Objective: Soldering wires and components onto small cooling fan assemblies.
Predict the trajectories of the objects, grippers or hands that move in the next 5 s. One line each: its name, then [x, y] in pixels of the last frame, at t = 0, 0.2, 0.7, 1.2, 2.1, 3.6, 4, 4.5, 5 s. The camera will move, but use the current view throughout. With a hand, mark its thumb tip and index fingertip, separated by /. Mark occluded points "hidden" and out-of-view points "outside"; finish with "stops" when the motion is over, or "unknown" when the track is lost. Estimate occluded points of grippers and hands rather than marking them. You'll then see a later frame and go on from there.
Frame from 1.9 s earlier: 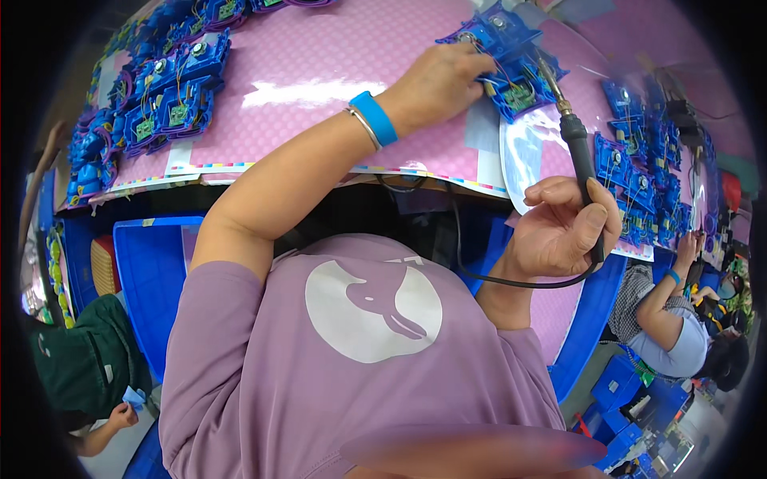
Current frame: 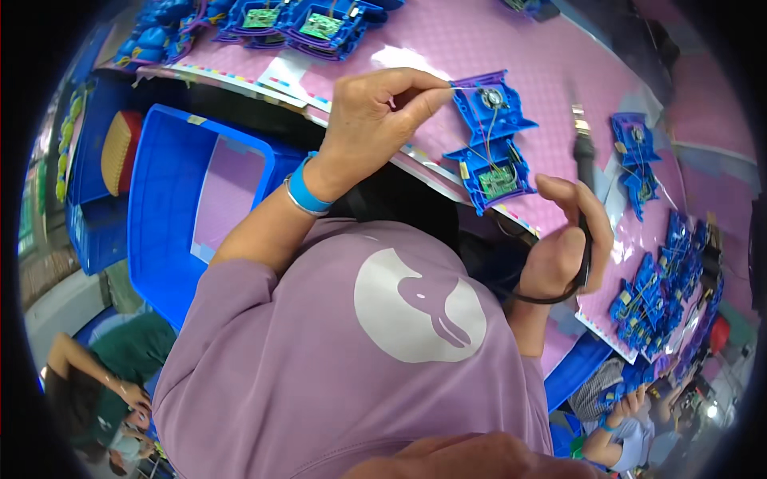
black soldering iron: [584, 153] [559, 164] [526, 167] [523, 165] [513, 153] [539, 160] [515, 151] [517, 152] [533, 159]
thin solder wire: [463, 87] [465, 98] [470, 111] [470, 110] hidden hidden [458, 129] [460, 131] [459, 141]
left hand: [446, 101]/[446, 94] [449, 105]/[444, 96] [451, 120]/[450, 112] [452, 120]/[450, 112] unknown
right hand: [574, 235]/[578, 196] [558, 229]/[560, 193] [540, 222]/[538, 190] [534, 212]/[531, 192] [526, 197]/[522, 171] [552, 220]/[551, 188] [532, 195]/[527, 174] [532, 197]/[528, 177] [547, 193]/[540, 177]

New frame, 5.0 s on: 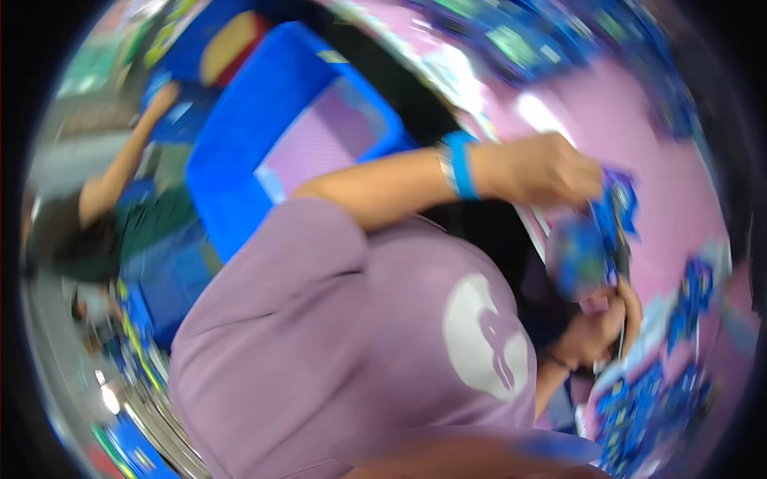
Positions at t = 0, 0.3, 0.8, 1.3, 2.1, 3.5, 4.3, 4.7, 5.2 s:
black soldering iron: [622, 261] [627, 263] [628, 280] [624, 271] [622, 258] [605, 317] [629, 311] [630, 307] [631, 279]
thin solder wire: [574, 213] [571, 219] [566, 227] hidden hidden hidden [551, 208] [566, 209] [563, 214]
left hand: [576, 197]/[585, 192] [586, 206]/[577, 196] [555, 213]/[575, 214] [569, 220]/[592, 222] [585, 200]/[598, 201] [551, 155]/[570, 155] [548, 205]/[579, 214] [567, 198]/[586, 204] [565, 196]/[579, 201]
right hand: [618, 296]/[619, 278] [628, 308]/[630, 283] [618, 328]/[626, 301] [616, 321]/[624, 293] [616, 303]/[620, 281] [608, 309]/[615, 304] [609, 352]/[622, 330] [614, 349]/[625, 325] [618, 325]/[625, 303]

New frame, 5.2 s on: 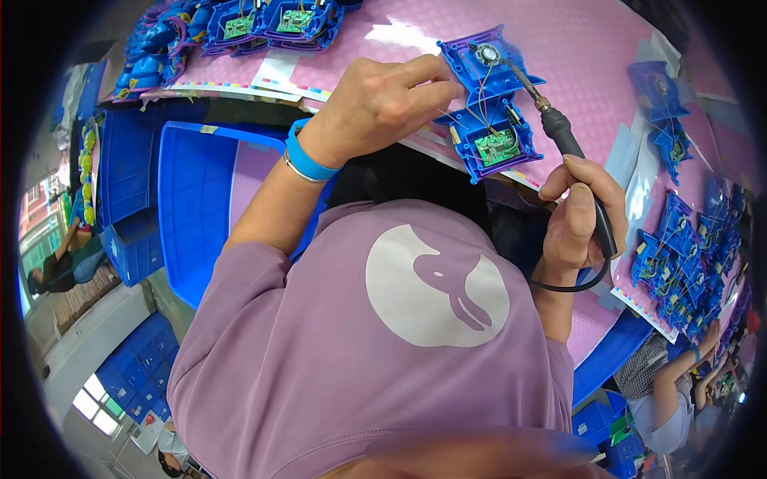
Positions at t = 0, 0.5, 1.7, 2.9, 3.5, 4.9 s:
black soldering iron: [557, 127] [542, 116] [539, 114] [555, 161] [580, 167] [511, 67]
blue plastic assembly with circuit board: [489, 103] [489, 103] [489, 103] [489, 103] [480, 73] [396, 12]
left hand: [439, 99]/[452, 93] [457, 92]/[476, 79] [453, 93]/[474, 78] [423, 103]/[432, 84] [435, 72]/[462, 66] [490, 125]/[495, 112]
right hand: [576, 184]/[570, 156] [567, 174]/[560, 139] [565, 172]/[557, 138] [554, 188]/[550, 167] [594, 230]/[590, 193] [655, 242]/[681, 235]

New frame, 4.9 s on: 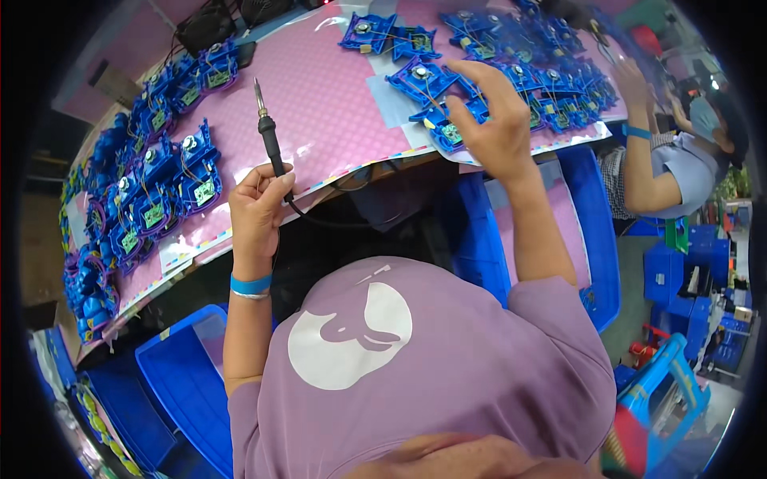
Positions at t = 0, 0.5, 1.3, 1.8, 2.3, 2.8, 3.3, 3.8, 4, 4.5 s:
black soldering iron: [268, 134] [258, 125] [244, 133] [236, 138] [274, 129] [249, 122] [252, 115] [216, 150] [206, 162] [204, 167]
pair of blue plastic assemblies: [437, 102] [381, 111] [299, 121] stops
bunch of blue plastic assemblies: [554, 98] [554, 98] [528, 99] [441, 83] hidden hidden hidden [420, 90] stops
blue plastic assembly with circuit board: hidden hidden hidden hidden hidden hidden hidden hidden [500, 30] [589, 80]
left hand: [290, 176]/[290, 166] [275, 162]/[276, 153] [261, 172]/[261, 160] [256, 178]/[255, 164] [294, 161]/[293, 149] [279, 147]/[281, 137] [282, 141]/[285, 136] [254, 182]/[254, 173] [229, 190]/[227, 176] [224, 201]/[221, 184]
right hand: [452, 99]/[452, 69] [388, 87]/[414, 66] [542, 85]/[564, 85] [453, 91]/[466, 81] [397, 18]/[388, 9] [231, 78]/[221, 82] [194, 96]/[187, 101] [486, 22]/[484, 23] [513, 19]/[513, 20] [582, 77]/[600, 79]

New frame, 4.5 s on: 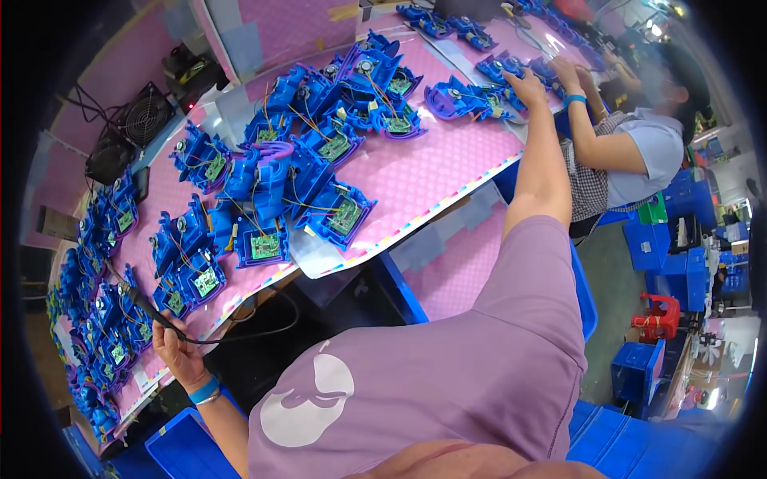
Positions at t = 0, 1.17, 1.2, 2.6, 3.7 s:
black soldering iron: [143, 303] [190, 296] [193, 296] [174, 313] [167, 304]
blue plastic assembly with circuit board: [135, 317] [135, 317] [135, 317] [143, 293] [149, 435]
left hand: [167, 328]/[161, 312] [191, 337]/[187, 316] [212, 334]/[203, 312] [129, 307]/[124, 295] [144, 448]/[137, 445]
right hand: [499, 73]/[522, 67] [361, 170]/[351, 137] [327, 226]/[300, 204] [202, 349]/[205, 347] [199, 337]/[199, 332]

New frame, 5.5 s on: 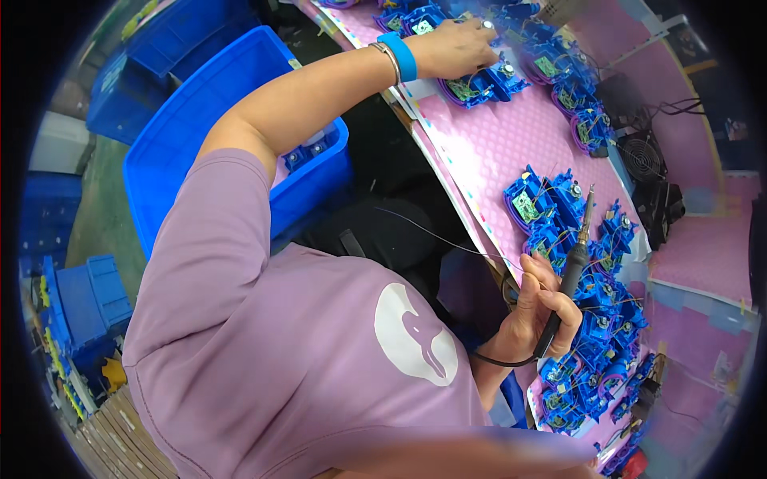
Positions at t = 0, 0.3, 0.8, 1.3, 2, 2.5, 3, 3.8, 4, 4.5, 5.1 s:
black soldering iron: [575, 263] [578, 262] [569, 223] [540, 175] [535, 174] [570, 234] [571, 238] [567, 193] [547, 165] [540, 184] [599, 273]
thin solder wire: [449, 243] [456, 243] [437, 225] [406, 208] [405, 192] [448, 225] [452, 224] [420, 211] [404, 202] [416, 197] [502, 239]
pair of blue plastic assemblies: [482, 74] [492, 70] [271, 82] [242, 196] [261, 193] [261, 193] [261, 193] [261, 193] [261, 193] [261, 193] hidden
pair of blue plastic assemblies: [417, 22] [417, 22] [417, 22] [417, 22] [417, 22] [468, 89] [475, 100] [219, 145] [207, 211] [231, 239] hidden
left hand: [482, 60]/[486, 58] [484, 56]/[482, 54] [264, 87]/[266, 79] [247, 198]/[246, 198] [393, 47]/[405, 41] [464, 85]/[477, 79] [469, 95]/[488, 87] [215, 145]/[214, 145] [209, 205]/[209, 206] [232, 230]/[232, 223] [594, 117]/[600, 115]
right hand: [527, 278]/[545, 290] [530, 276]/[547, 288] [526, 247]/[539, 263] [504, 204]/[523, 224] [485, 207]/[509, 221] [523, 255]/[541, 266] [523, 256]/[543, 268] [539, 223]/[552, 241] [519, 201]/[528, 215] [509, 202]/[522, 213] [554, 280]/[570, 295]

